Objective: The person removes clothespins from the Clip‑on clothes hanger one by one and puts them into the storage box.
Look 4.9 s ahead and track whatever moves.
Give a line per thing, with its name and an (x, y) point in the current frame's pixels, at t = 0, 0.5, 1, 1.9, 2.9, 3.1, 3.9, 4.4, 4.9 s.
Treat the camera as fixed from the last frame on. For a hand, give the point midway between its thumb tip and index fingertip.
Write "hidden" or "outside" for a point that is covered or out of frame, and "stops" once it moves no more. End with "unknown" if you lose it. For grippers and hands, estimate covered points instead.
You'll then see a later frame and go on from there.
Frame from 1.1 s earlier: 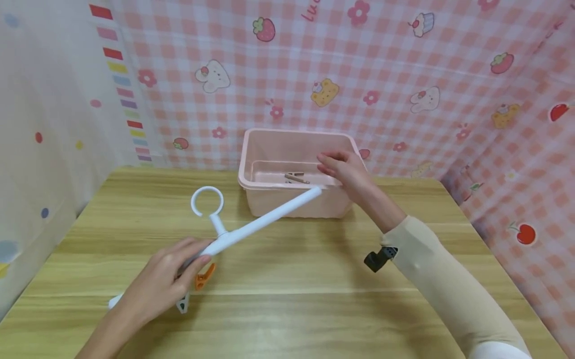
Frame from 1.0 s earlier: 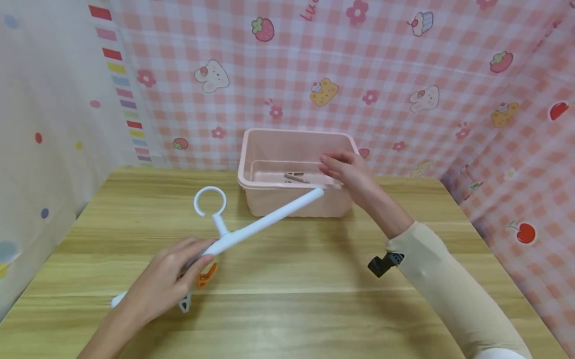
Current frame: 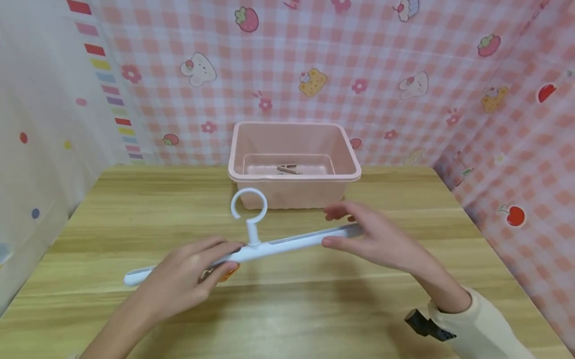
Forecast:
white clip-on clothes hanger: (255, 250) (273, 242) (292, 235) (329, 220) (334, 226) (334, 226) (336, 227) stops
pink clothespin: hidden hidden hidden (226, 212) (225, 213) (225, 214) (226, 212) (226, 213) (226, 228)
orange clothespin: (229, 272) (243, 262) (261, 252) (297, 229) (302, 232) stops
left hand: (243, 253) (259, 242) (262, 231) (230, 216) (228, 214) (229, 215) (230, 216) (226, 213) (231, 225)
right hand: (320, 225) (319, 242) (339, 242) (363, 239) (364, 244) stops

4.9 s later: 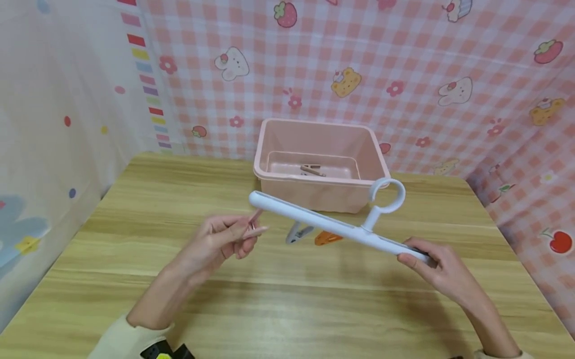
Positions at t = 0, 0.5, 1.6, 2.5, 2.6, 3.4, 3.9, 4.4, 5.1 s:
white clip-on clothes hanger: (365, 235) (366, 240) (362, 240) (372, 236) (373, 236) (384, 245) (388, 254) (391, 262) (391, 261)
pink clothespin: (252, 226) (250, 234) (249, 221) (253, 218) (255, 217) (270, 189) (295, 165) (312, 152) hidden
blue-gray clothespin: (296, 233) (298, 240) (298, 236) (309, 230) (310, 230) (318, 239) (319, 250) (322, 258) (322, 256)
orange clothespin: (326, 238) (327, 244) (327, 243) (337, 236) (338, 236) (347, 246) (348, 255) (351, 264) (351, 262)
left hand: (257, 224) (256, 234) (252, 218) (257, 220) (259, 219) (275, 192) (298, 169) (313, 156) (303, 140)
right hand: (392, 254) (393, 257) (393, 258) (400, 257) (401, 257) (412, 264) (416, 272) (422, 279) (420, 278)

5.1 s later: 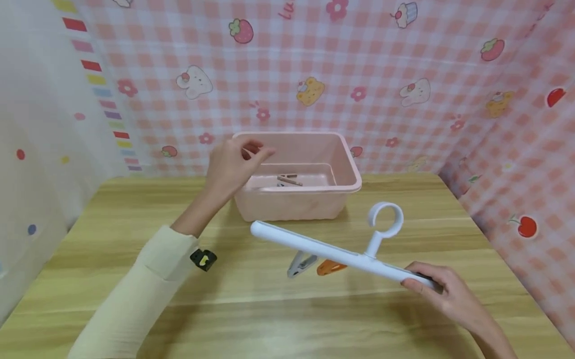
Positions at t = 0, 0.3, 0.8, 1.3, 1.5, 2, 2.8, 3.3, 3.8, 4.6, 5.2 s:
white clip-on clothes hanger: (367, 263) (361, 258) (352, 249) (349, 245) (349, 247) (350, 249) (351, 249) (353, 251) (353, 254) (349, 250) (363, 244)
blue-gray clothespin: (299, 265) (293, 260) (285, 250) (279, 251) (278, 253) (265, 249) (261, 244) (262, 249) (267, 257) (261, 244) (262, 247)
orange clothespin: (329, 268) (323, 263) (315, 254) (313, 250) (312, 251) (314, 253) (315, 250) (316, 253) (314, 258) (313, 255) (326, 245)
left hand: (269, 150) (246, 171) (249, 225) (282, 247) (283, 251) (273, 249) (268, 242) (272, 246) (272, 248) (264, 242) (261, 242)
right hand: (396, 278) (390, 273) (381, 266) (377, 264) (378, 265) (378, 266) (380, 263) (380, 266) (379, 266) (378, 266) (389, 261)

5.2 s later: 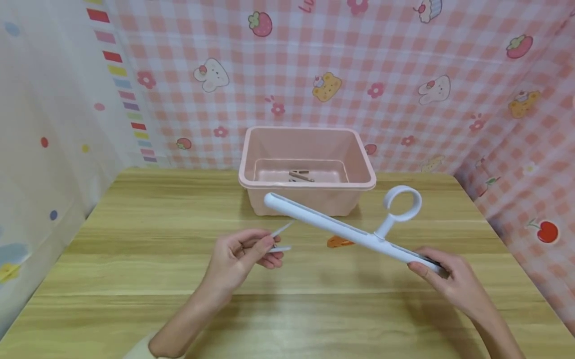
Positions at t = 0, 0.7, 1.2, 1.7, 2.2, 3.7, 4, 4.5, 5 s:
white clip-on clothes hanger: (376, 242) (379, 240) (390, 243) (406, 254) (408, 260) (373, 246) (359, 241) (353, 235) (351, 235)
blue-gray clothespin: (276, 241) (274, 234) (266, 210) (282, 169) (291, 154) hidden hidden hidden hidden
orange clothespin: (338, 242) (342, 239) (352, 241) (365, 253) (368, 260) (335, 247) (323, 243) (315, 247) (305, 245)
left hand: (275, 236) (277, 233) (272, 210) (287, 171) (297, 158) (301, 241) (320, 246) (319, 251) (309, 245)
right hand: (403, 261) (405, 261) (417, 263) (433, 275) (438, 279) (404, 265) (393, 262) (385, 254) (383, 254)

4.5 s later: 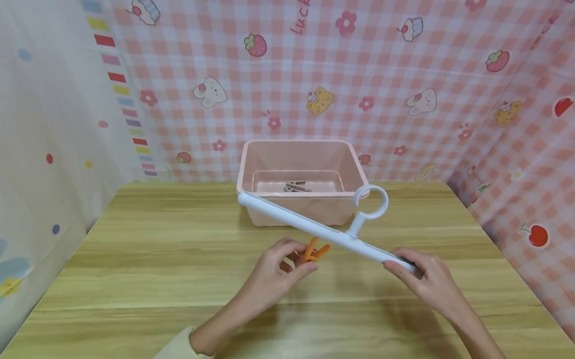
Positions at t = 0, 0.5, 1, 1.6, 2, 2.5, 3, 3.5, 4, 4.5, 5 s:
white clip-on clothes hanger: (349, 241) (347, 241) (346, 244) (348, 244) (350, 247) (350, 249) (348, 248) (347, 247) (356, 238) (357, 238) (375, 245)
orange clothespin: (311, 253) (301, 251) (297, 250) (293, 247) (300, 255) (300, 256) (296, 246) (299, 254) (298, 255) (295, 251) (271, 215)
left hand: (314, 257) (305, 251) (298, 251) (298, 250) (299, 255) (300, 254) (294, 247) (297, 249) (300, 257) (295, 252) (273, 218)
right hand: (379, 259) (377, 259) (377, 260) (379, 261) (379, 261) (379, 263) (378, 265) (375, 264) (385, 259) (384, 260) (403, 268)

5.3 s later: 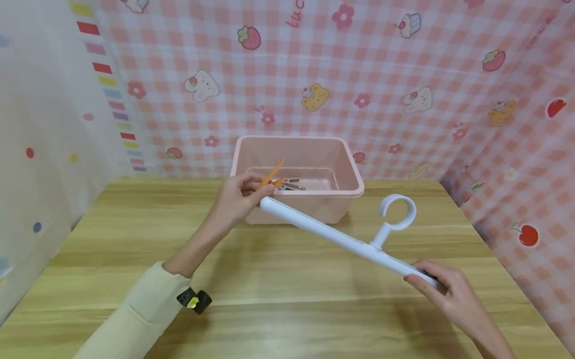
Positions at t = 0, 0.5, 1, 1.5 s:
white clip-on clothes hanger: (374, 252) (382, 257) (385, 271) (377, 278)
orange clothespin: (273, 177) (279, 166) (284, 163) (276, 187)
left hand: (272, 185) (281, 172) (285, 173) (275, 156)
right hand: (401, 273) (410, 278) (416, 289) (412, 294)

